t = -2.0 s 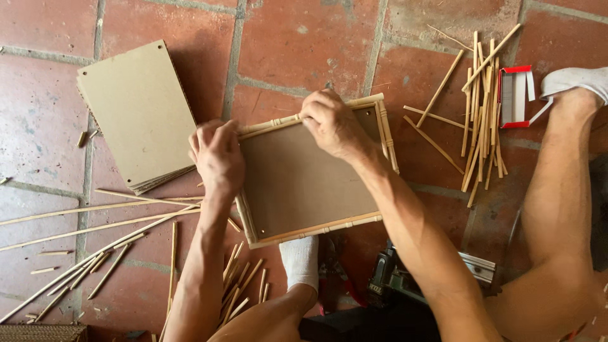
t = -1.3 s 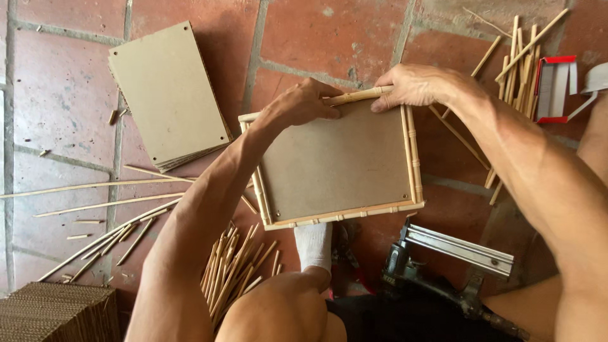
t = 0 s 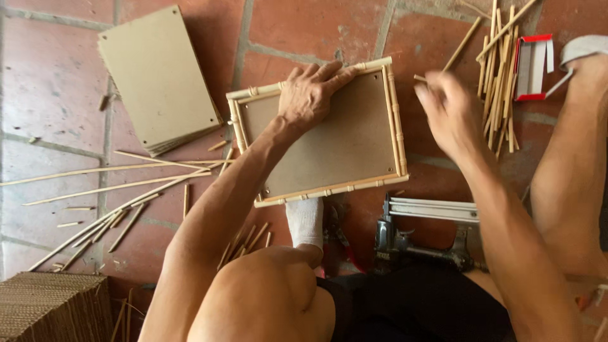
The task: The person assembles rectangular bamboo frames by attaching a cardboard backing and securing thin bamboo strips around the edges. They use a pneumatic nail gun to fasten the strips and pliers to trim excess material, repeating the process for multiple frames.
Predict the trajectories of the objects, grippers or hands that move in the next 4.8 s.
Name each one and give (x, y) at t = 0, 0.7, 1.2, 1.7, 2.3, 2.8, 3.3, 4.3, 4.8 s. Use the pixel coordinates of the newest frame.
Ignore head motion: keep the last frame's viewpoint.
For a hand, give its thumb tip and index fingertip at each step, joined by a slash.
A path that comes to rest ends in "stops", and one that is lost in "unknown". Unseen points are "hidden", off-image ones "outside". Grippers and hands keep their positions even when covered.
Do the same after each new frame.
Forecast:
bamboo basket with woven base and cardboard backing: (318, 135) (318, 133) (319, 133) (319, 133) (319, 133) (320, 130) (321, 127) (322, 121) (321, 122)
pneumatic nail gun: (423, 236) (466, 229) (416, 114) (408, 119) (397, 114) (365, 122) (342, 119) (308, 120) (284, 124)
left hand: (327, 80)/(354, 70) (326, 80)/(354, 67) (332, 83)/(355, 66) (327, 79)/(354, 65) (331, 76)/(333, 74) (286, 87)/(300, 76) (285, 73)/(289, 70) (247, 81)/(243, 78) (240, 80)/(240, 76)
right hand: (418, 101)/(422, 89) (448, 248)/(468, 219) (407, 127)/(416, 120) (400, 131)/(406, 117) (409, 130)/(402, 123) (369, 134)/(370, 118) (346, 136)/(348, 118) (322, 139)/(317, 126) (300, 136)/(295, 128)

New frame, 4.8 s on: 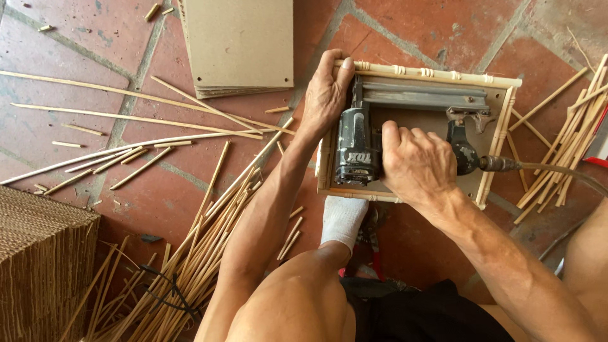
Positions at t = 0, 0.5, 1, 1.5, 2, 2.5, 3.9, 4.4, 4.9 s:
bamboo basket with woven base and cardboard backing: (415, 135) (412, 139) (403, 140) (434, 63) (413, 106) (389, 81) outside outside hidden
pneumatic nail gun: (399, 131) (495, 256) (449, 266) (454, 268) (439, 271) stops
left hand: (350, 60)/(344, 54) (312, 71)/(314, 63) (329, 132)/(332, 126) (402, 153)/(393, 129) (357, 260)/(354, 233) (331, 152)/(317, 123) outside outside outside
right hand: (397, 145)/(395, 136) (467, 268)/(496, 242) (420, 271)/(431, 248) (419, 261)/(434, 248) (438, 207)/(444, 197) (419, 137)/(420, 135) outside outside outside

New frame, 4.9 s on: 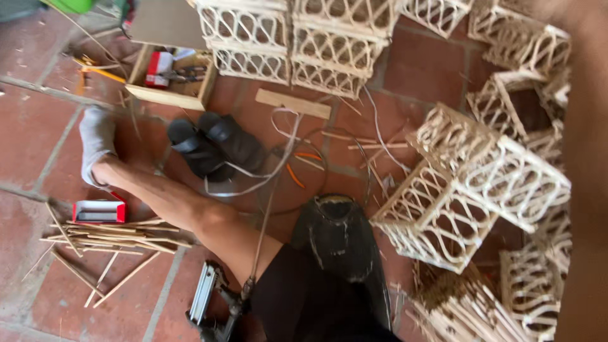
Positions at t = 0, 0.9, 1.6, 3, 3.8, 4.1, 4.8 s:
bamboo lattice frame: hidden (268, 115) outside outside outside stops
left hand: (142, 195)/(148, 180) outside outside outside outside outside outside
right hand: (494, 36)/(516, 35) outside outside outside/(132, 332) (126, 339)/(140, 329) (121, 319)/(122, 315) outside

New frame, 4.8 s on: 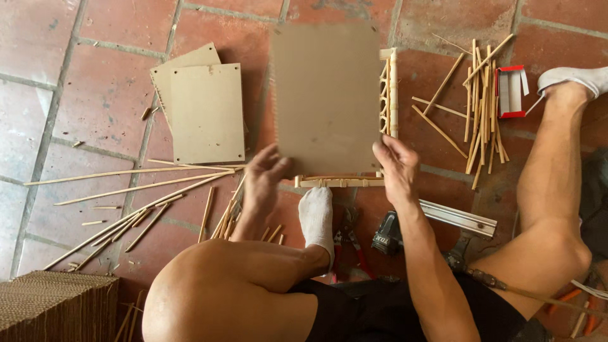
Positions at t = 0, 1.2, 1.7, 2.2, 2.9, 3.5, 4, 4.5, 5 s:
bamboo lattice frame: (366, 143) (337, 127) (334, 134) (332, 125) (332, 118) (334, 118) (334, 124) (333, 128) (331, 129)
cardboard backing sheet: (326, 100) (337, 126) (331, 132) (331, 120) (330, 110) (329, 111) (328, 113) (331, 114) (333, 125)
left hand: (286, 158)/(286, 143) (296, 168)/(292, 158) (292, 177)/(283, 144) (360, 132)/(338, 98) (358, 128)/(335, 95) (355, 126)/(333, 97) (354, 127)/(334, 96) (368, 121)/(358, 95) (363, 120)/(360, 97)
right hand: (381, 147)/(378, 150) (386, 158)/(390, 138) (377, 161)/(384, 141) (377, 161)/(382, 141) (359, 24)/(359, 55) (284, 45)/(296, 69) (352, 69)/(350, 59) (360, 80)/(359, 69) (375, 109)/(387, 101)

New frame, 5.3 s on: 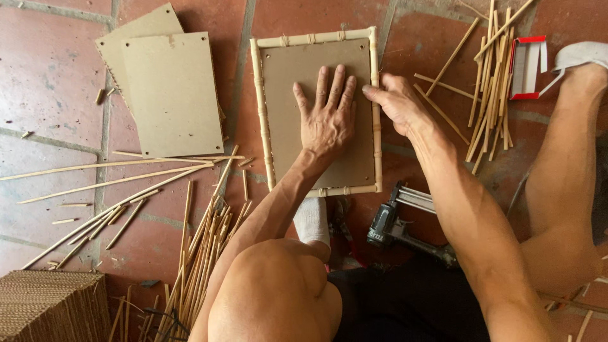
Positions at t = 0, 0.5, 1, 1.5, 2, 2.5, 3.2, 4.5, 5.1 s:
bamboo lattice frame: (317, 112) (316, 105) (319, 102) (326, 93) (324, 96) (320, 96) (315, 99) (325, 94) (322, 97)
cardboard backing sheet: (318, 114) (317, 107) (319, 102) (324, 93) (324, 97) (320, 96) (315, 101) (326, 96) (323, 100)
thin bamboo strip: (452, 56) (452, 56) (452, 56) (452, 56) (452, 56) (452, 56) (452, 56) (322, 27) (318, 31)
left hand: (351, 106)/(350, 77) (342, 98)/(347, 66) (335, 87)/(336, 68) (339, 85)/(338, 61) (337, 87)/(336, 64) (355, 90)/(348, 67) (350, 91)/(339, 64) (356, 58)/(324, 17) (356, 57)/(325, 17)
right hand: (365, 91)/(370, 92) (400, 38)/(397, 59) (374, 66)/(369, 89) (374, 95)/(372, 119) (362, 94)/(360, 116) (375, 99)/(371, 121) (448, 107)/(446, 106) (355, 24)/(356, 13) (410, 242)/(416, 202)

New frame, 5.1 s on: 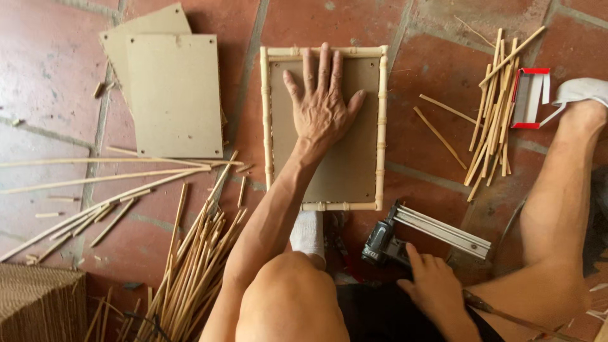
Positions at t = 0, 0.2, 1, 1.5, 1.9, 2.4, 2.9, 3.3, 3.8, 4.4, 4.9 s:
pneumatic nail gun: (418, 242) (416, 247) (448, 53) (408, 90) (412, 111) (410, 104) (410, 105) (393, 108) (383, 101) (346, 106) (321, 110)
left hand: (363, 93)/(335, 50) (361, 90)/(336, 48) (354, 76)/(351, 48) (354, 75)/(366, 48) (361, 65)/(366, 51) (352, 63)/(368, 52) (354, 66)/(369, 54) (335, 56)/(342, 54) (297, 56)/(295, 50) (289, 54)/(285, 43) (275, 51)/(278, 38)
right hand: (402, 279)/(410, 238) (399, 269)/(403, 233) (442, 90)/(454, 66) (424, 117)/(424, 91) (405, 136)/(409, 103) (401, 126)/(411, 94) (407, 122)/(404, 99) (394, 122)/(388, 96) (378, 117)/(378, 94) (352, 119)/(346, 100) (321, 116)/(319, 99)

